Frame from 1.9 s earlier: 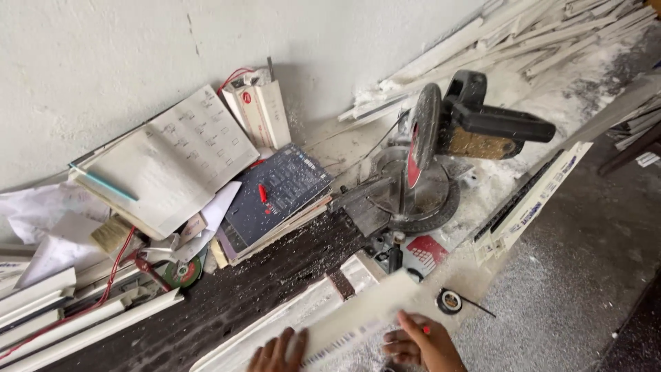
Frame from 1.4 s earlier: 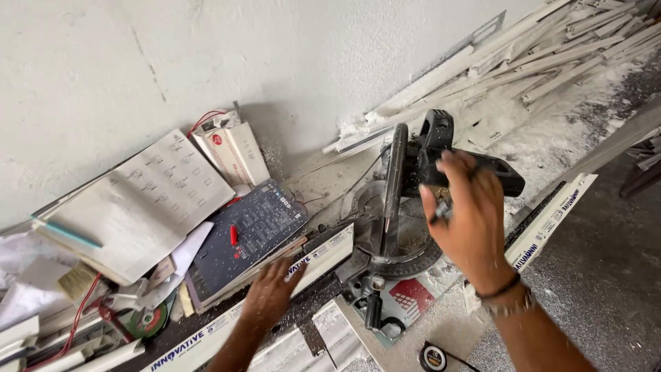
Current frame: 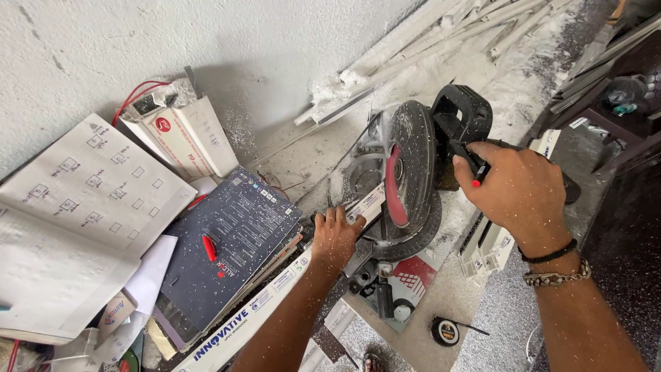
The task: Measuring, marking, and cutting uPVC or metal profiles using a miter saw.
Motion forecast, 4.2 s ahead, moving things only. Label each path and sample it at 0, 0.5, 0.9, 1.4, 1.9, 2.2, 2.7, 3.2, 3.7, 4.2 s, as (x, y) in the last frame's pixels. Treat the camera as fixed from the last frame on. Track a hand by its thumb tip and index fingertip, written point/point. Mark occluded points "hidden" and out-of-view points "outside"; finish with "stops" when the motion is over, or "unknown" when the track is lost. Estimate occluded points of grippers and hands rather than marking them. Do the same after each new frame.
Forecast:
white uPVC profile: (271, 289) (273, 294) (274, 288) (276, 288) (278, 283) stops
miter saw head with black handle: (440, 160) (439, 156) (439, 157) (441, 158) (437, 158) (435, 157) (434, 159) (434, 162) (431, 170) (429, 176)
black marker with red end: (480, 175) (482, 167) (480, 174) (481, 173) (481, 175) (481, 177) (479, 181) (477, 190) (466, 212) (460, 224)
right hand: (458, 162)/(473, 149) (460, 157)/(474, 144) (460, 163)/(472, 151) (461, 163)/(473, 151) (460, 163)/(472, 150) (461, 164)/(472, 151) (460, 166)/(472, 154) (459, 172)/(469, 162) (449, 190)/(459, 181) (446, 202)/(455, 189)

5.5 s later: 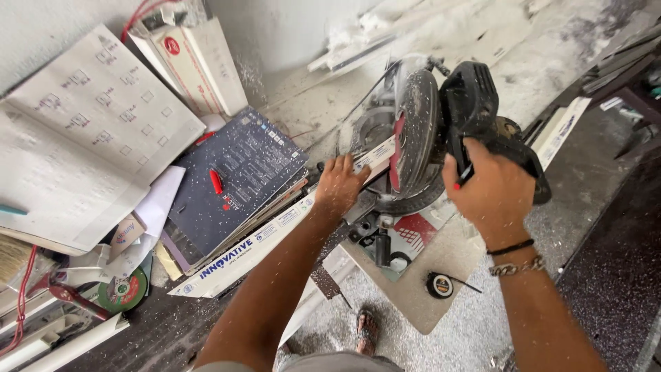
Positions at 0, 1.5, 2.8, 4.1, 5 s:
white uPVC profile: (283, 221) (194, 316) (172, 329) (146, 342) (145, 342)
miter saw head with black handle: (446, 129) hidden (424, 116) stops
black marker with red end: (464, 178) (324, 282) (312, 264) (328, 248) (327, 248)
tape measure: (440, 285) (315, 281) (308, 253) (322, 243) (322, 243)
left hand: (351, 182)/(364, 168) outside (187, 341)/(176, 299) (144, 365)/(144, 321) (146, 363)/(143, 321)
right hand: (454, 153)/(469, 139) (308, 289)/(308, 281) (291, 265)/(294, 253) (309, 248)/(316, 241) (308, 249)/(315, 241)

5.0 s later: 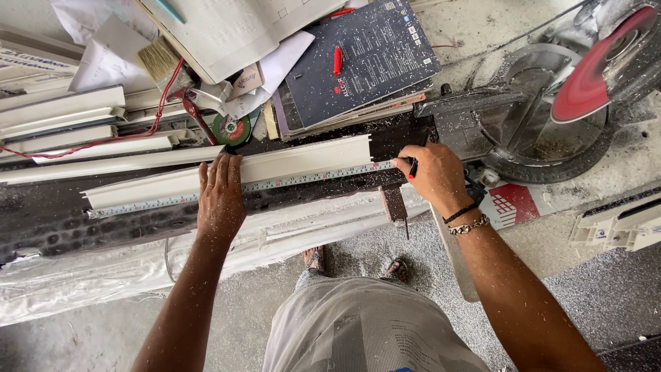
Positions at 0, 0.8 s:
black marker with red end: (412, 169) (440, 214)
tape measure: (408, 163) (440, 211)
left hand: (228, 189)/(236, 156) (260, 213)/(242, 172)
right hand: (393, 162)/(403, 158) (419, 212)/(431, 200)

